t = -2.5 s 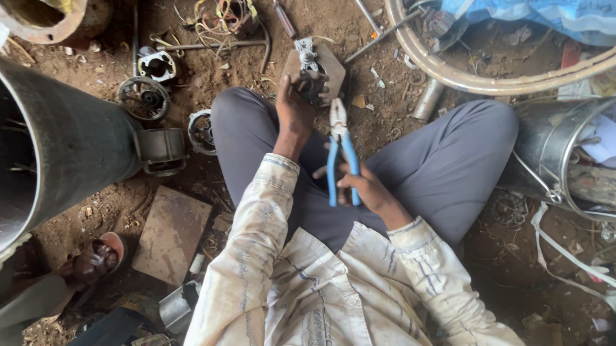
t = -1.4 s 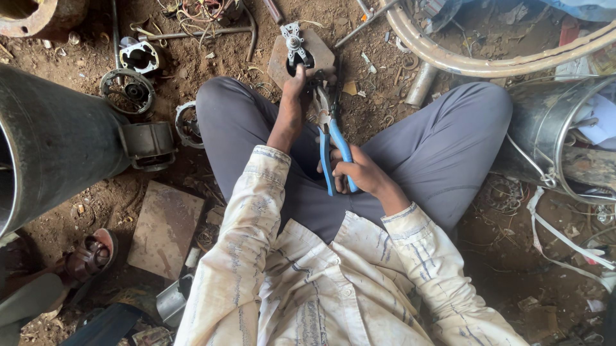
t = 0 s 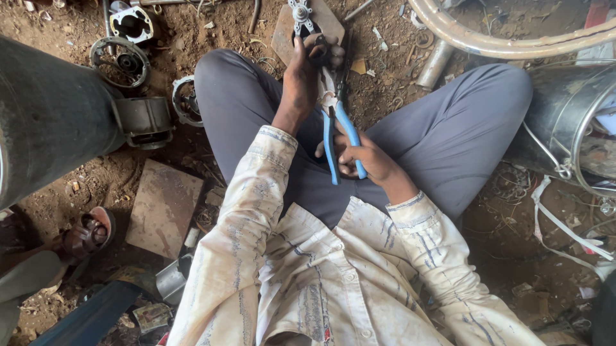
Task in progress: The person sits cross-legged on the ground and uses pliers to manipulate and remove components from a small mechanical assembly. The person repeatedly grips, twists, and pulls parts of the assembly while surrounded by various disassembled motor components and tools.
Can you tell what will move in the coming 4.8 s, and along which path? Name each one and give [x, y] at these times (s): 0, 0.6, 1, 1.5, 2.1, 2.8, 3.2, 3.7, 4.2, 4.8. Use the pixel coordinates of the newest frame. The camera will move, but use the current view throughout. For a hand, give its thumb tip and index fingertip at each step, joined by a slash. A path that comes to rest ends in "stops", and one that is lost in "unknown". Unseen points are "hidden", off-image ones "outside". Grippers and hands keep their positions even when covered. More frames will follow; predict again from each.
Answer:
small black plastic motor part: [320, 52] [336, 58] [336, 60] [327, 57] [325, 54] [326, 53] [326, 55] [327, 53] [323, 52] [328, 59]
left hand: [295, 39]/[332, 40] [315, 45]/[347, 48] [319, 47]/[348, 52] [304, 44]/[336, 47] [300, 41]/[335, 43] [303, 43]/[336, 46] [303, 43]/[337, 49] [306, 42]/[338, 48] [301, 40]/[334, 44] [306, 44]/[341, 51]
right hand: [346, 158]/[323, 119] [346, 156]/[328, 136] [348, 150]/[332, 128] [361, 142]/[333, 127] [351, 155]/[317, 130] [355, 152]/[319, 127] [356, 144]/[326, 125] [344, 144]/[328, 134] [349, 161]/[314, 127] [354, 153]/[319, 125]

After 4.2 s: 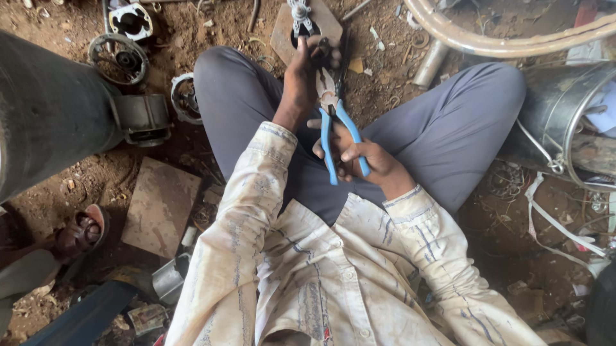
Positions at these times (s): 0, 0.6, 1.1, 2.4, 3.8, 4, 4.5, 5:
blue-handled pliers: [332, 112] [337, 111] [339, 109] [336, 114] [343, 113] [343, 113] [346, 113] [338, 113]
left hand: [299, 39]/[332, 44] [304, 44]/[339, 50] [308, 47]/[339, 52] [280, 39]/[313, 34] [308, 43]/[336, 46] [310, 46]/[335, 47] [298, 43]/[330, 48] [286, 42]/[320, 41]
right hand: [348, 157]/[312, 125] [352, 150]/[317, 123] [353, 145]/[325, 128] [348, 155]/[321, 121] [356, 150]/[335, 124] [352, 149]/[335, 127] [364, 139]/[336, 125] [350, 150]/[326, 120]

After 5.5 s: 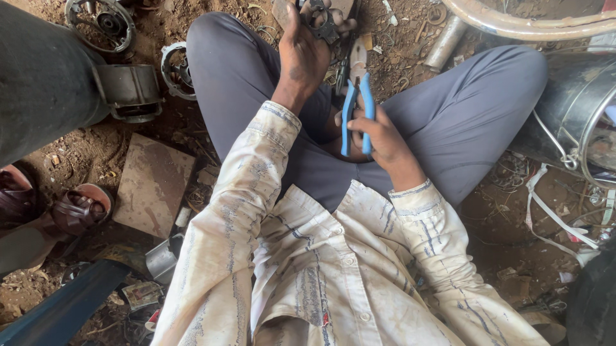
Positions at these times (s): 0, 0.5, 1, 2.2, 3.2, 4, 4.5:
blue-handled pliers: [358, 86] [346, 88] stops
small black plastic motor part: [324, 24] [321, 21] [316, 21] [319, 25] [316, 29] [322, 30] [327, 37]
left hand: [284, 6]/[324, 8] [290, 5]/[321, 7] [280, 6]/[318, 4] [291, 8]/[324, 16] [286, 7]/[308, 8] [304, 13]/[321, 24] [314, 15]/[329, 28]
right hand: [353, 124]/[342, 95] [358, 133]/[330, 98] [372, 125]/[327, 96] [371, 116]/[336, 101] [363, 126]/[334, 96] [353, 133]/[339, 101] [351, 135]/[341, 111]

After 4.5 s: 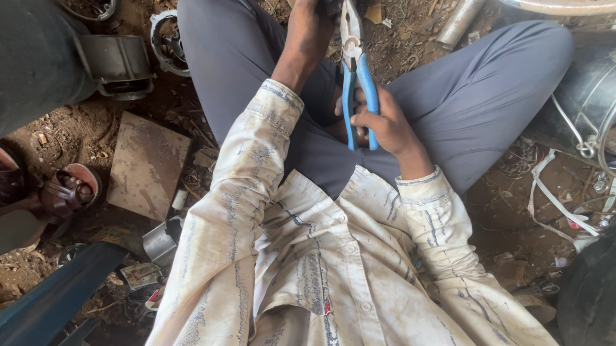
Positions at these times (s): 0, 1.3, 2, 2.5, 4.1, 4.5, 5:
blue-handled pliers: [353, 66] [351, 66] [354, 68] [358, 68] [379, 70] [364, 68] [358, 70]
small black plastic motor part: [331, 7] [330, 8] [343, 17] [344, 20] hidden hidden hidden
left hand: outside outside [327, 13]/[336, 0] [328, 12]/[338, 6] [323, 14]/[327, 20] [300, 1]/[313, 19] unknown
right hand: [355, 117]/[345, 91] [366, 117]/[340, 72] [374, 117]/[343, 77] [378, 114]/[343, 77] [403, 96]/[350, 84] [387, 112]/[340, 81] [377, 119]/[335, 81]

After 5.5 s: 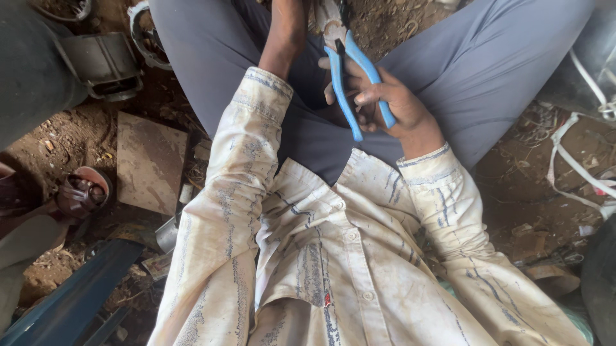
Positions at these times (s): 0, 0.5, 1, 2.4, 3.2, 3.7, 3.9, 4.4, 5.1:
blue-handled pliers: [341, 49] [345, 55] [340, 52] outside stops
left hand: outside outside outside outside outside [362, 6]/outside [357, 1]/outside [360, 9]/outside outside
right hand: [363, 100]/[326, 64] [367, 88]/[329, 64] [370, 87]/[318, 69] [345, 2]/outside outside outside outside outside outside

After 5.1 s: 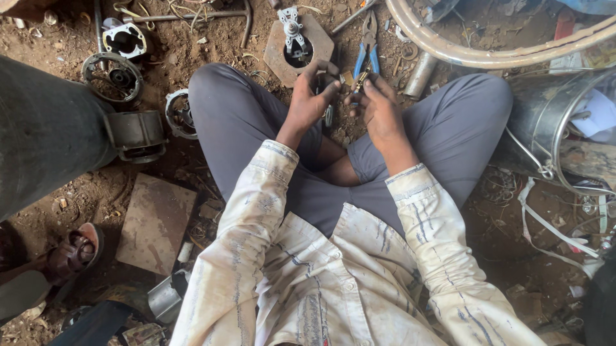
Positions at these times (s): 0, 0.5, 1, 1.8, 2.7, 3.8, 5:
small brass piece: [361, 82] [358, 87] [363, 90] [355, 98] [353, 85] hidden hidden
left hand: [340, 85]/[335, 76] [336, 80]/[339, 71] [272, 50]/[328, 43] [426, 96]/[409, 72] [350, 90]/[350, 79] [311, 71]/[306, 60] [304, 50]/[283, 26]
right hand: [368, 82]/[359, 79] [366, 83]/[360, 84] [372, 83]/[366, 84] [362, 90]/[361, 91] [365, 81]/[357, 82] outside [353, 104]/[347, 103]

